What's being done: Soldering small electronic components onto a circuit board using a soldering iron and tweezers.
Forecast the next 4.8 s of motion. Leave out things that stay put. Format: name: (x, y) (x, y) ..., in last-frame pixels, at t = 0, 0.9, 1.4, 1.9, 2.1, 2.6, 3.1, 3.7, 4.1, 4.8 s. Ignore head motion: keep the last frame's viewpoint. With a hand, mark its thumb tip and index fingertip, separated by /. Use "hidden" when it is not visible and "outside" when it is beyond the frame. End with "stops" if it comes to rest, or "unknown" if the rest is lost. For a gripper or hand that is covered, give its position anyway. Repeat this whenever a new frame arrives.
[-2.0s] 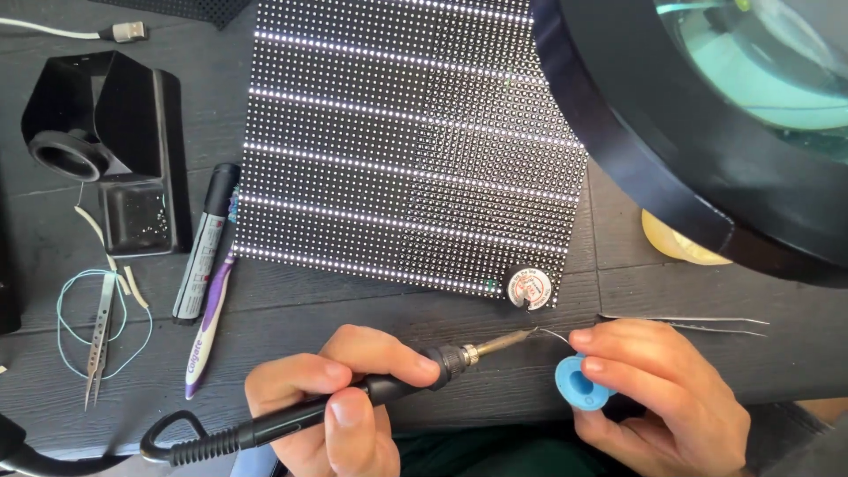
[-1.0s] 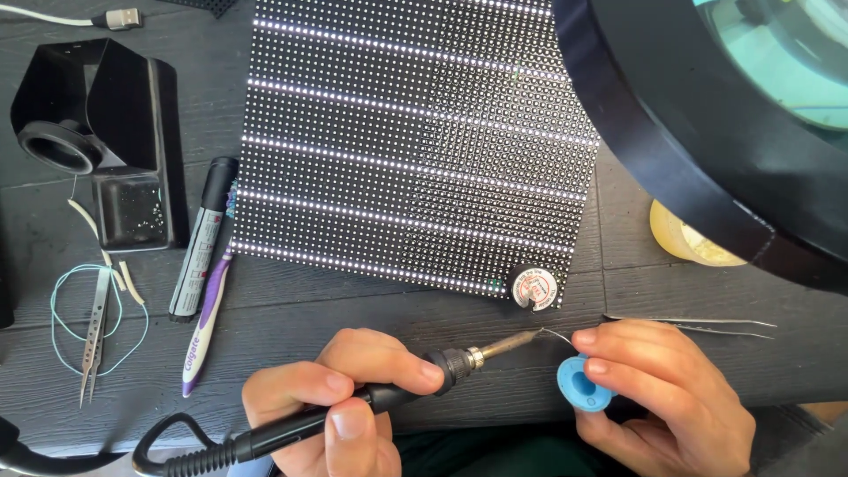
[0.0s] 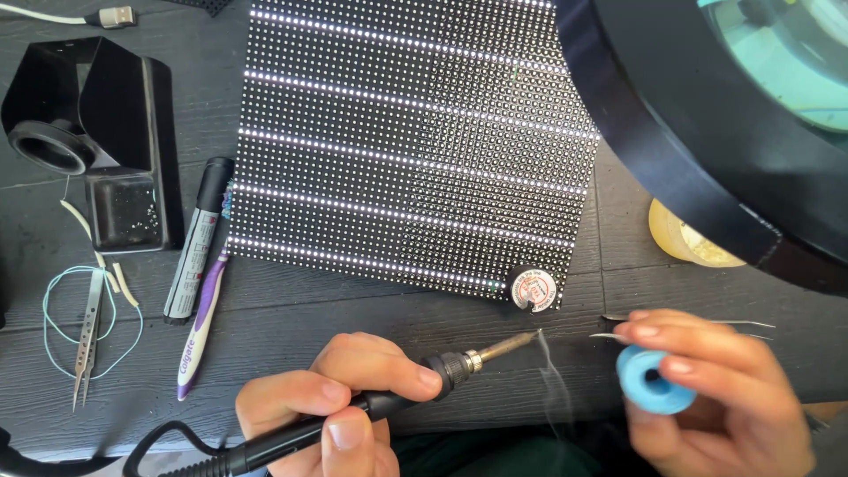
blue solder wire spool: (655, 379) (711, 282) stops
curved-tip perforated metal tweezers: (700, 322) (691, 339) (748, 379) (670, 324) (662, 323) (649, 317) (652, 321) stops
right hand: (635, 398)/(671, 366) (697, 339)/(704, 327) (677, 389)/(691, 358) (610, 329)/(635, 311) (608, 325)/(630, 314) (600, 315)/(618, 312) stops

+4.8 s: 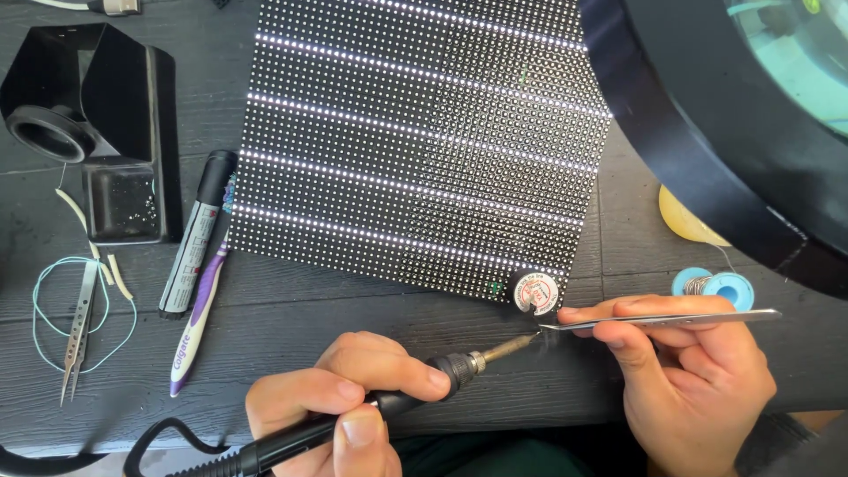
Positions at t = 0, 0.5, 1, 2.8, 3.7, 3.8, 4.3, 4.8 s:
black soldering iron: (391, 401) (391, 399) (393, 397) (463, 364) outside hidden outside outside
curved-tip perforated metal tweezers: (662, 319) (658, 320) (659, 320) (706, 404) stops
left hand: (355, 409)/(348, 395) (359, 405)/(350, 395) (360, 403)/(350, 396) (450, 403)/(461, 330) outside unknown
right hand: (607, 315)/(625, 312) (605, 315)/(624, 315) (604, 315)/(625, 314) outside outside outside outside outside

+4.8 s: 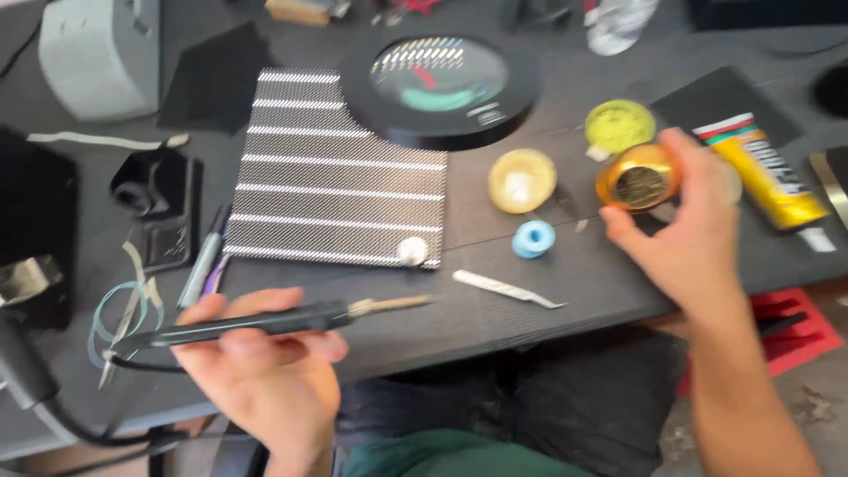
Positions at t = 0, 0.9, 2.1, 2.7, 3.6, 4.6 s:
black soldering iron: (285, 321) (269, 290) (285, 297) (297, 304) (315, 294) (313, 288)
curved-tip perforated metal tweezers: (507, 289) (507, 289) (507, 289) (507, 289) (472, 279) (472, 276)
gold tip cleaner pot with brass wool: (639, 180) (607, 194) stops
small round silver cap with red print: (412, 250) (412, 250) (397, 237) (412, 220) (420, 229) (420, 229)
left hand: (244, 334)/(219, 308) (238, 300)/(222, 285) (245, 315)/(228, 296) (253, 317)/(237, 293) (269, 304)/(258, 289) (272, 294)/(264, 274)
right hand: (611, 212)/(667, 135) (555, 319)/(562, 285) (405, 228)/(377, 215) (428, 214)/(402, 201) (489, 271)/(481, 266) (486, 274)/(483, 273)

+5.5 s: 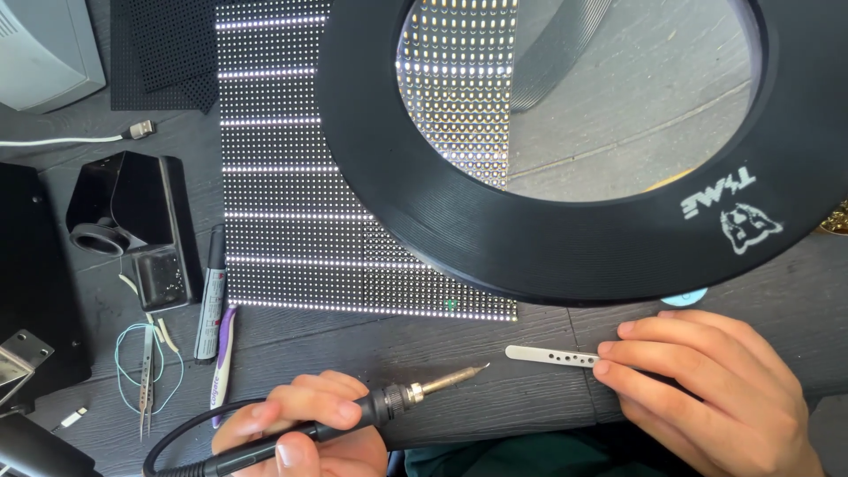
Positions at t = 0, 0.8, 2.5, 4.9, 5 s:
black soldering iron: (342, 420) (340, 423) outside (538, 276) (539, 273)
curved-tip perforated metal tweezers: (580, 359) (582, 364) (608, 334) stops
right hand: (623, 386)/(605, 372) (624, 387)/(606, 373) outside outside outside

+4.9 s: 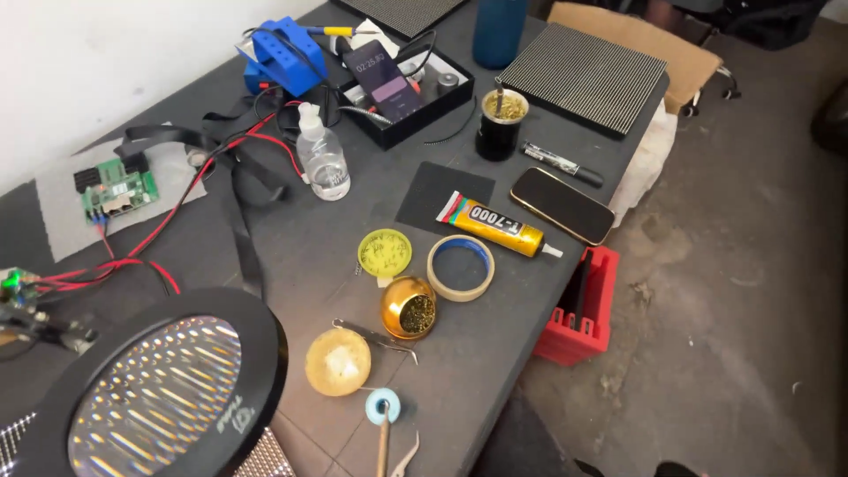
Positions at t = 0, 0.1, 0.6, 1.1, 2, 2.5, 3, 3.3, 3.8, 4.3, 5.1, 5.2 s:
black soldering iron: (383, 457) (385, 453) (380, 462) outside outside outside outside outside outside outside outside outside
curved-tip perforated metal tweezers: (405, 458) (405, 458) (405, 458) (405, 458) (405, 458) (405, 458) outside outside outside outside outside outside
right hand: (715, 461)/(710, 419) (699, 465)/(698, 423) (628, 472)/(641, 422) outside/(624, 445) outside/(477, 461) outside/(430, 460) outside/(431, 464) outside/(436, 460) outside/(441, 450) outside outside outside

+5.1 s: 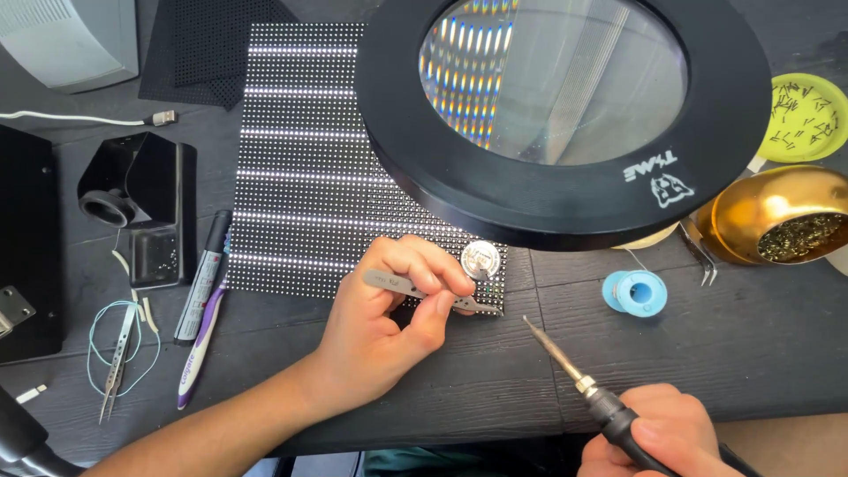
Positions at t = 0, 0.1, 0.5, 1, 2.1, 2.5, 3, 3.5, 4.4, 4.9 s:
black soldering iron: (623, 431) (615, 429) (602, 420) (599, 419) (594, 417) stops
right hand: (628, 419)/(659, 459) (623, 419)/(643, 463) (607, 412)/(621, 454) (601, 410)/(625, 450) (592, 400)/(615, 451) (593, 406)/(625, 451) (591, 404)/(622, 455) (593, 405)/(612, 455) (593, 405)/(610, 456) (592, 411)/(625, 453)

